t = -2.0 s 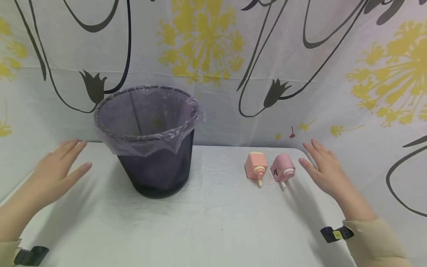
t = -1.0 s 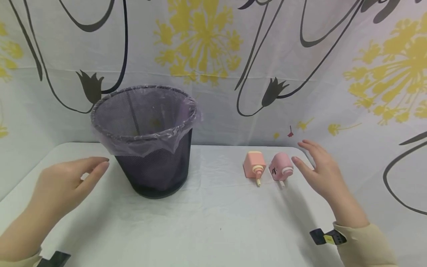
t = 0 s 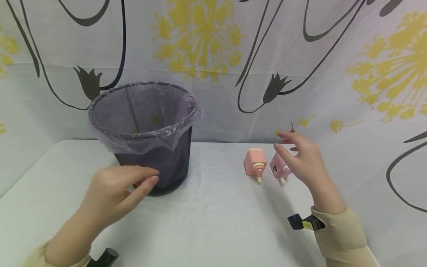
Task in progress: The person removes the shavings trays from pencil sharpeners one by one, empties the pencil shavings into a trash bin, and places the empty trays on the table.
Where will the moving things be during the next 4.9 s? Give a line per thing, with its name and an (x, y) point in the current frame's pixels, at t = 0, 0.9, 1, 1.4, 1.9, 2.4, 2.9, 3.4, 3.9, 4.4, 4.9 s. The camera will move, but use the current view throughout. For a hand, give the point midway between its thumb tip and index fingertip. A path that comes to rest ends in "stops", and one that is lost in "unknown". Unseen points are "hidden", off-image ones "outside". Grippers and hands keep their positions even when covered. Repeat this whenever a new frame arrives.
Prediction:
peach-pink pencil sharpener with cream face: (256, 162) (256, 162) (256, 162) (256, 162) (256, 162) (255, 161) (255, 161) (254, 162) (250, 160) (243, 160) (239, 162)
left hand: (159, 177) (204, 177) (206, 176) (209, 170) (212, 167) (214, 166) (215, 166) (213, 166) (211, 163) (207, 161) (204, 160)
right hand: (281, 139) (269, 145) (268, 146) (264, 151) (263, 155) (264, 157) (264, 159) (262, 162) (259, 158) (252, 158) (249, 161)

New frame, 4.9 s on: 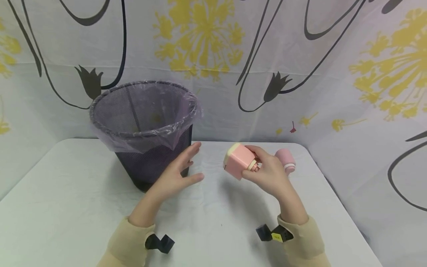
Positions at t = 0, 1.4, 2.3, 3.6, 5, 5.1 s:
peach-pink pencil sharpener with cream face: (240, 161) (234, 174) (231, 182) (230, 190) (234, 188) (234, 188)
left hand: (205, 159) (212, 168) (222, 181) (223, 196) stops
right hand: (249, 160) (244, 172) (242, 180) (238, 187) stops

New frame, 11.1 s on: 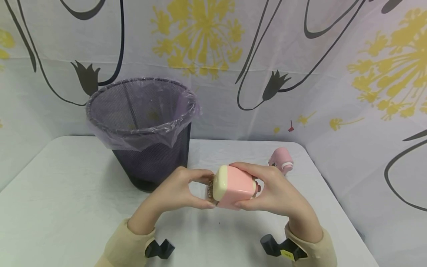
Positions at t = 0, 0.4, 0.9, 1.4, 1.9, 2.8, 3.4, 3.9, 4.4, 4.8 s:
peach-pink pencil sharpener with cream face: (234, 186) (236, 186) (236, 186) (245, 180) (250, 178) (251, 173) (251, 171) (248, 173) (247, 175) (246, 177)
clear pink shavings tray: (210, 191) (210, 191) (210, 191) (212, 184) (211, 181) (205, 177) (202, 176) (198, 174) (195, 173) (193, 172)
right hand: (237, 187) (238, 187) (239, 186) (247, 183) (251, 179) (253, 172) (253, 169) (251, 172) (251, 174) (251, 176)

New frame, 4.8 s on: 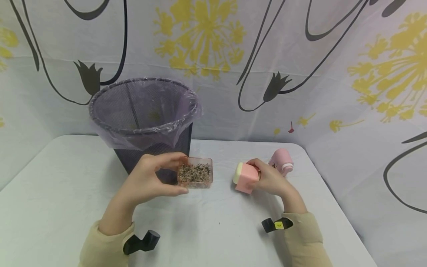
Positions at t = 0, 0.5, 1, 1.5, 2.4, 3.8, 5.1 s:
clear pink shavings tray: (195, 172) (193, 172) (188, 171) (179, 169) (165, 168) (111, 142) (91, 102)
left hand: (189, 176) (187, 175) (183, 174) (174, 173) (159, 174) (101, 146) (83, 106)
right hand: (251, 176) (251, 176) (250, 177) (249, 164) (240, 141) (203, 108) (197, 108)

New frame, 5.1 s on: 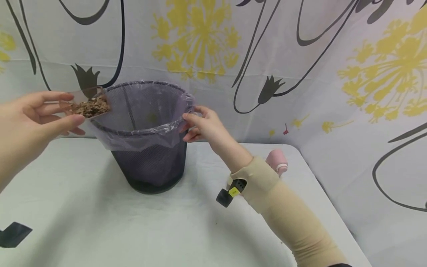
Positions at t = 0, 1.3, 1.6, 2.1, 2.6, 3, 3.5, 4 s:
clear pink shavings tray: (90, 104) (93, 82) (97, 84) (100, 84) (100, 85) (101, 86) (103, 89) (104, 89)
left hand: (82, 107) (81, 82) (87, 84) (90, 83) (93, 85) (95, 86) (98, 90) (100, 90)

